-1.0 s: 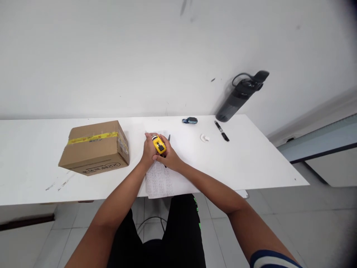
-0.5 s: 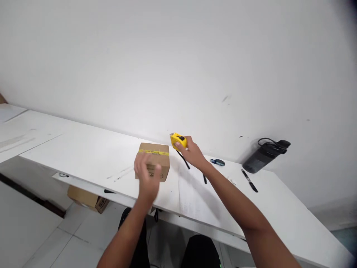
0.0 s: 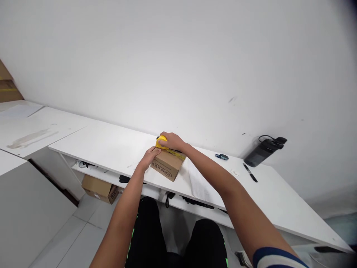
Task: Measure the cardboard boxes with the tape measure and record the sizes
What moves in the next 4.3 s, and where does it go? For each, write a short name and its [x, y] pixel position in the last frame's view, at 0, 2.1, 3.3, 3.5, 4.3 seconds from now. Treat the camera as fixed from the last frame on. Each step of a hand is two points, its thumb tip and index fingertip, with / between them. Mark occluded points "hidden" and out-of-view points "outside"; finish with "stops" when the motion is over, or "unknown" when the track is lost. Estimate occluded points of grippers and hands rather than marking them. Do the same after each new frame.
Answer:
cardboard box with yellow tape: [168, 162] [171, 163] [175, 168] [165, 164] [171, 171]
yellow tape measure: [162, 140] [175, 138] [174, 141] [181, 136] [160, 152]
left hand: [161, 150]/[161, 146] [167, 143]/[162, 139] [171, 150]/[169, 146] [152, 155]/[153, 153] [161, 161]/[153, 150]
right hand: [160, 141]/[160, 138] [173, 138]/[178, 130] [172, 143]/[176, 132] [176, 136]/[182, 128] [162, 157]/[154, 149]

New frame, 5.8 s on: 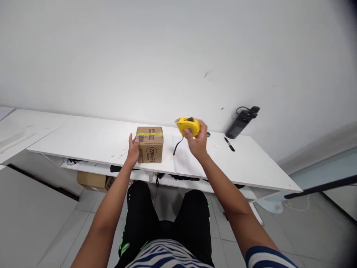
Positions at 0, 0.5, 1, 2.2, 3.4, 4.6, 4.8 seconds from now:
cardboard box with yellow tape: [150, 144] [150, 141] [150, 141] [150, 141] [152, 134] stops
yellow tape measure: [188, 127] [235, 140] [228, 142] [216, 143] [189, 150] [180, 142] [181, 143]
thin black pen: [193, 142] [193, 142] [193, 142] [193, 142] [193, 142] [202, 145] [200, 146]
left hand: [138, 138]/[132, 133] [139, 135]/[141, 131] stops
right hand: [185, 130]/[193, 119] [249, 131]/[233, 136] [239, 135]/[226, 138] [223, 137]/[219, 141] [194, 158]/[192, 149] [191, 139]/[194, 146] [190, 141]/[196, 147]

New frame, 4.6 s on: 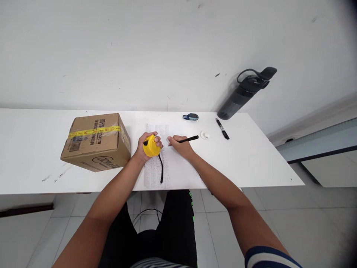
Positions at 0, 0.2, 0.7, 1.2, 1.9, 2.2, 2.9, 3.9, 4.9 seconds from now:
yellow tape measure: [151, 146] [152, 147] [152, 146] [153, 146] [153, 146] [153, 145] [153, 145] [158, 147] [109, 240]
thin black pen: [184, 140] [182, 141] [183, 141] [184, 141] [184, 141] [184, 140] [184, 139] [172, 138] [156, 181]
left hand: [153, 133]/[154, 135] [153, 134]/[154, 136] [154, 134]/[155, 137] [154, 134]/[155, 136] [154, 134]/[156, 136] [154, 134]/[155, 136] [155, 134]/[156, 136] [156, 135]/[155, 139] [30, 260]/[70, 202]
right hand: [168, 136]/[172, 146] [167, 140]/[176, 147] [168, 140]/[175, 147] [169, 139]/[176, 147] [170, 139]/[175, 147] [170, 138]/[174, 147] [171, 138]/[174, 147] [179, 137]/[178, 130] outside/[106, 224]

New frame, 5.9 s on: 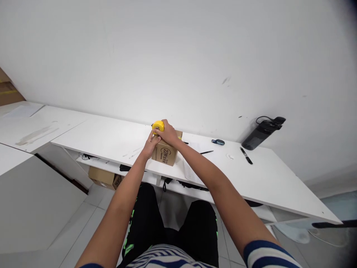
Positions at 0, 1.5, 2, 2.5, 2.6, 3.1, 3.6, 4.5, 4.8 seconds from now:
cardboard box with yellow tape: [166, 150] [166, 146] [168, 148] [169, 149] [170, 150] [170, 150] [168, 148] [152, 154] [153, 158]
yellow tape measure: [158, 127] [180, 132] [166, 124] [168, 124] [168, 126] [170, 128] [177, 141] [160, 131] [142, 139]
right hand: [155, 130]/[159, 125] [175, 136]/[182, 131] [163, 122]/[171, 118] [167, 125]/[167, 112] [167, 126]/[166, 113] [170, 130]/[167, 123] [174, 141]/[174, 133] [162, 126]/[163, 127] [139, 146]/[143, 132]

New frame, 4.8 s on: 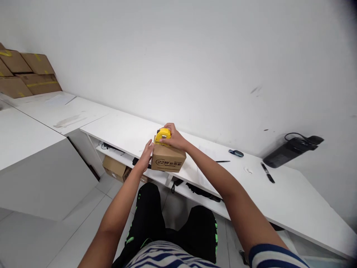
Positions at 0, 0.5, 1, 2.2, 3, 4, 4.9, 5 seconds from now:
cardboard box with yellow tape: [168, 155] [171, 153] [182, 153] [185, 142] [186, 131] stops
yellow tape measure: [163, 135] [184, 142] [213, 149] [245, 181] [225, 159] [208, 148] stops
thin black pen: [223, 162] [223, 162] [223, 162] [223, 162] [223, 162] [235, 160] stops
left hand: [152, 143]/[152, 139] [160, 143]/[159, 136] [173, 142]/[172, 136] [181, 133]/[176, 128] [222, 148]/[225, 155] [211, 142]/[213, 145] stops
right hand: [161, 140]/[165, 128] [183, 148]/[183, 138] [212, 156]/[214, 146] [251, 179]/[247, 175] [224, 168]/[228, 157] [223, 151]/[222, 159] stops

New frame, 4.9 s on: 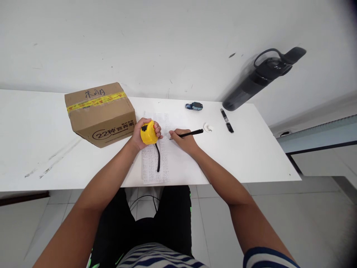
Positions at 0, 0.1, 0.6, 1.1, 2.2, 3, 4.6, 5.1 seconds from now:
cardboard box with yellow tape: [102, 115] [102, 115] [102, 115] [102, 115] [102, 115] [102, 115] [104, 111] [122, 146]
yellow tape measure: [149, 133] [149, 133] [149, 134] [149, 133] [149, 133] [149, 133] [203, 260] [175, 216]
thin black pen: [187, 134] [187, 134] [188, 134] [188, 135] [192, 133] [174, 123] [184, 166] [184, 166]
left hand: [152, 118]/[154, 127] [152, 117]/[154, 127] [152, 118]/[154, 127] [153, 118]/[154, 127] [153, 119]/[154, 128] [153, 119]/[154, 128] [90, 110]/[74, 102] [83, 150]/[84, 130]
right hand: [169, 132]/[172, 141] [168, 132]/[172, 141] [170, 131]/[174, 141] [170, 132]/[173, 141] [173, 128]/[174, 137] [185, 125]/[183, 121] [198, 267]/[199, 249] [165, 232]/[184, 196]

